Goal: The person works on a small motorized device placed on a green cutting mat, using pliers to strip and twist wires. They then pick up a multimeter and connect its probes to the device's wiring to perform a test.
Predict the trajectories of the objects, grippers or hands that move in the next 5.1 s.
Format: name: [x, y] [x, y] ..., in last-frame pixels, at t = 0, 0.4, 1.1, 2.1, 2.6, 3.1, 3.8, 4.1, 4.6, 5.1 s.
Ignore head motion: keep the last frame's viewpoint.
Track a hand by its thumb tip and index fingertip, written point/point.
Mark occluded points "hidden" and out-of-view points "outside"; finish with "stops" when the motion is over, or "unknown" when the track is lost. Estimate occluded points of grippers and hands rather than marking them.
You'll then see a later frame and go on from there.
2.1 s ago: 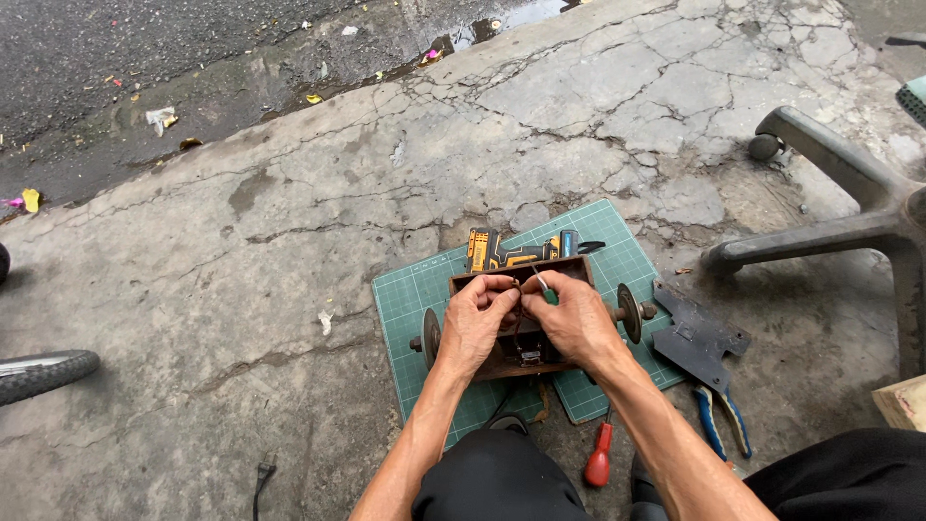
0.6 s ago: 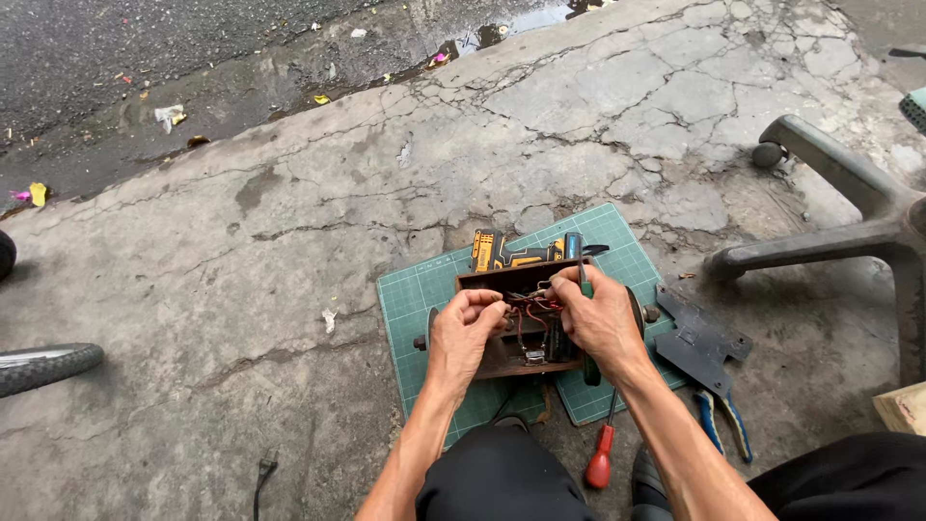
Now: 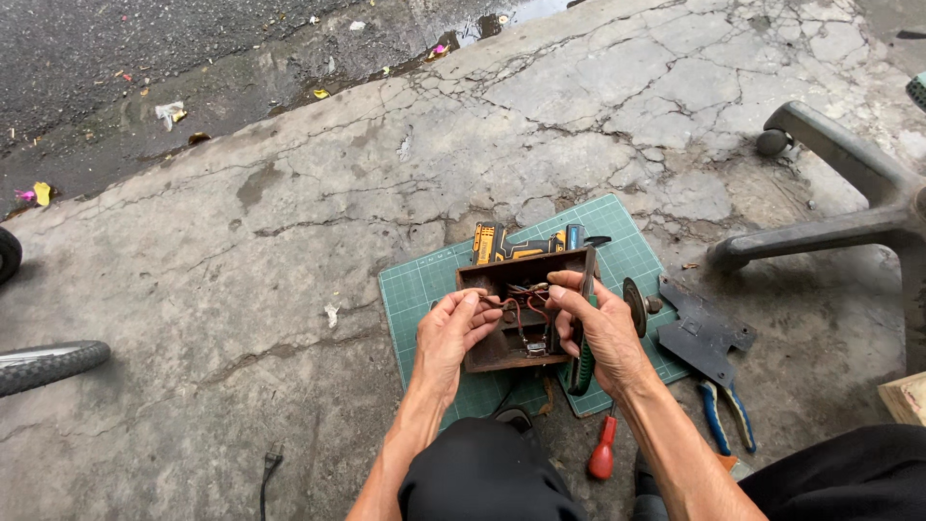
green utility knife: [586, 326] [589, 329] [623, 347] [628, 338] [648, 335] [632, 327] [594, 268] [598, 266] [590, 271] [569, 391]
black cylindrical capacitor: [556, 336] [556, 336] [556, 336] [556, 336] [556, 336] [556, 336] [557, 328] [560, 320] [502, 328] [460, 346]
left hand: [472, 295]/[485, 292] [466, 296]/[480, 294] [470, 292]/[473, 291] [544, 284]/[538, 283] [534, 279]/[531, 267] [520, 280]/[529, 277] [581, 330]/[542, 317] [584, 328]/[551, 314] [520, 339]/[511, 321] [482, 355]/[470, 337]
right hand: [554, 291]/[553, 279] [559, 295]/[555, 282] [596, 319]/[595, 303] [596, 321]/[594, 325] [617, 313]/[618, 323] [601, 312]/[604, 295] [575, 276]/[561, 264] [577, 265]/[574, 251] [561, 273]/[559, 260] [532, 366]/[532, 360]

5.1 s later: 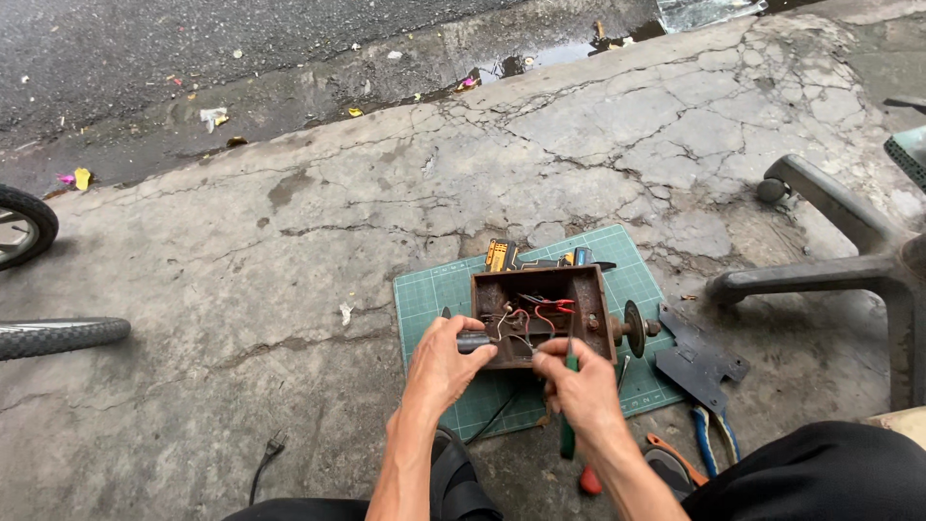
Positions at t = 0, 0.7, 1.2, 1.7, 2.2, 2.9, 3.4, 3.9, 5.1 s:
green utility knife: [570, 388] [553, 390] [552, 402] [553, 405] [555, 405] [551, 403] [554, 389] [547, 395] [540, 397]
black cylindrical capacitor: [472, 342] [497, 360] [496, 342] stops
left hand: [492, 349]/[483, 333] [497, 335]/[486, 340] [494, 303]/[512, 307] [513, 311]/[509, 313] [493, 249]/[497, 270] [524, 315]/[523, 313] [506, 308]/[509, 313] [515, 323]/[510, 306] [528, 320]/[530, 301]
right hand: [538, 362]/[539, 357] [528, 382]/[519, 376] [537, 402]/[529, 402] [537, 405]/[538, 411] [537, 403]/[539, 412] [527, 391]/[519, 393] [529, 373]/[522, 377] [522, 378]/[514, 379] [514, 383]/[508, 387]

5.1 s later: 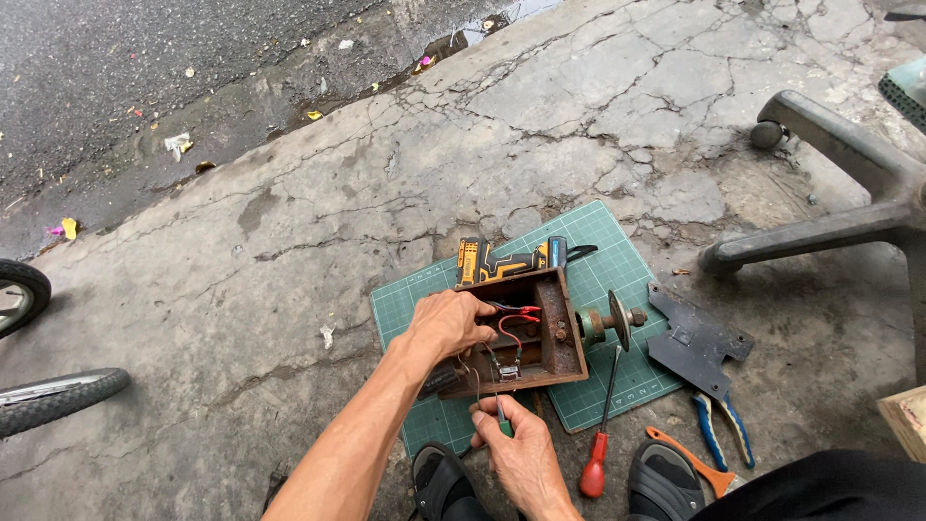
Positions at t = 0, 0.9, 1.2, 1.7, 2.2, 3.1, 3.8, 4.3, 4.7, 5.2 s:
green utility knife: [505, 426] [504, 426] [510, 432] [526, 425] [547, 423] [534, 391] [532, 398] [503, 307] [519, 288] [514, 296]
black cylindrical capacitor: [440, 378] [440, 378] [440, 378] [440, 378] [442, 382] [446, 389] [465, 372] hidden hidden hidden
left hand: [492, 335]/[495, 311] [487, 324]/[482, 327] [436, 259]/[446, 273] [449, 327]/[460, 319] [462, 370]/[457, 358] [444, 362]/[442, 358] [474, 312]/[471, 329] [483, 315]/[479, 314] [491, 334]/[487, 325] [481, 326]/[482, 312]
right hand: [476, 413]/[471, 418] [476, 417]/[474, 425] [480, 423]/[478, 432] [494, 407]/[491, 419] [517, 405]/[513, 424] [494, 375]/[516, 420] [502, 395]/[523, 420] [466, 314]/[471, 306] [492, 298]/[494, 297] [482, 312]/[491, 311]

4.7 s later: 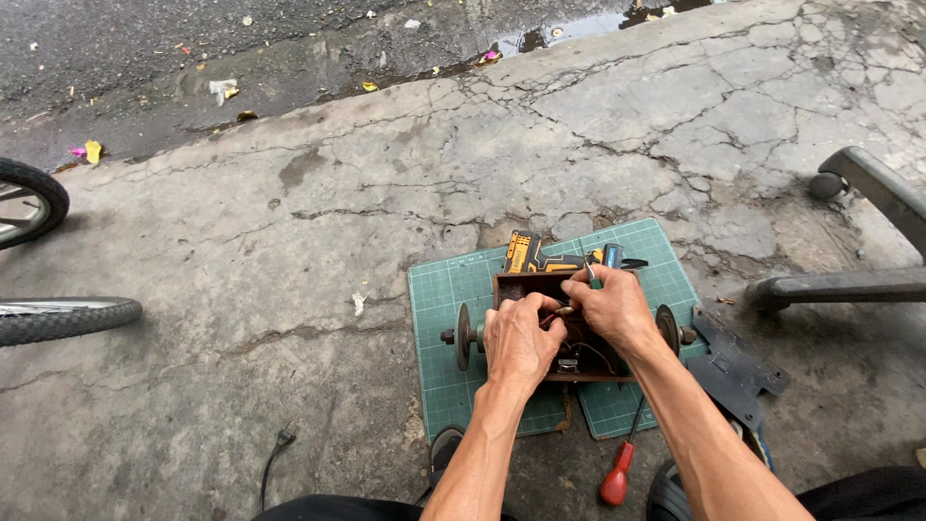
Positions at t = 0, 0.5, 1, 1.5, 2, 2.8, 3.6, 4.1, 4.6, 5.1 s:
green utility knife: [595, 284] [588, 291] [590, 286] [589, 284] [589, 290] [573, 303] [564, 306] [563, 305] [567, 308] [590, 345]
left hand: [558, 324]/[555, 315] [551, 315]/[552, 302] [558, 314]/[556, 309] [559, 314]/[554, 313] [555, 308]/[552, 306] stops
right hand: [565, 289]/[566, 289] [553, 301]/[559, 302] [558, 286]/[563, 306] [564, 288]/[565, 303] [582, 289]/[582, 270] [573, 302]/[570, 285] [563, 310]/[566, 286] [560, 309]/[560, 294] [565, 313]/[561, 285] [566, 305]/[562, 291]

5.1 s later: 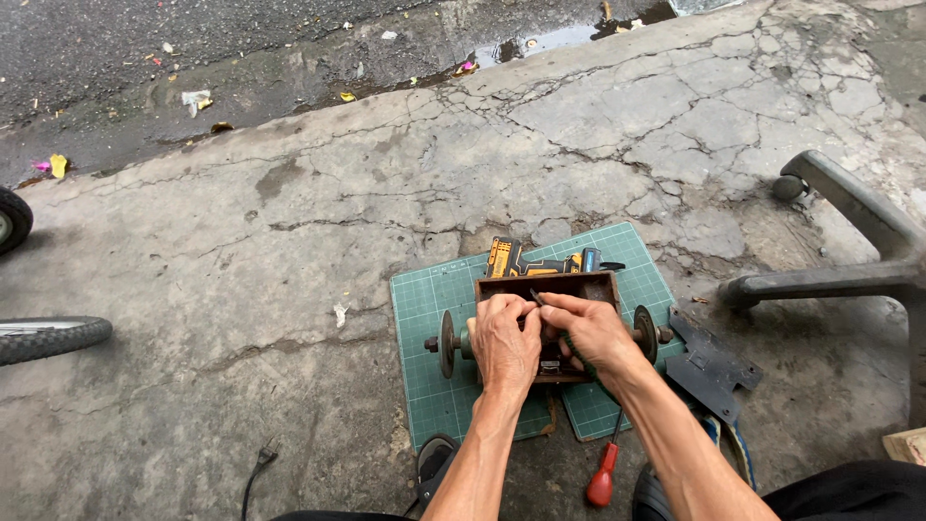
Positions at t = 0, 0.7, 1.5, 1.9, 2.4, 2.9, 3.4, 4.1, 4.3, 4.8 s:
green utility knife: [572, 347] [549, 311] [545, 308] [571, 349] [544, 312] [545, 308] [544, 310] [544, 303] [545, 303] [550, 313]

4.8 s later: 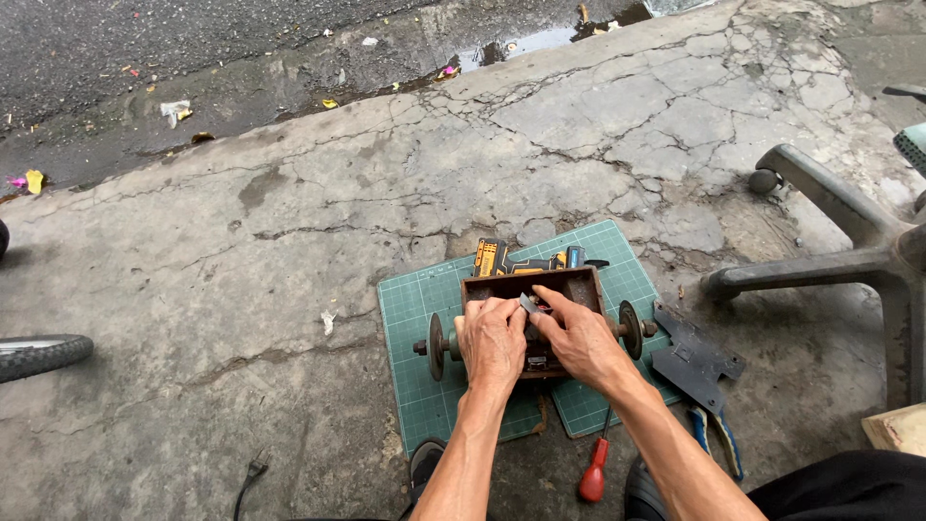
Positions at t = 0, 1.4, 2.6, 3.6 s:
green utility knife: [534, 311] [578, 374] [574, 364] [574, 366]

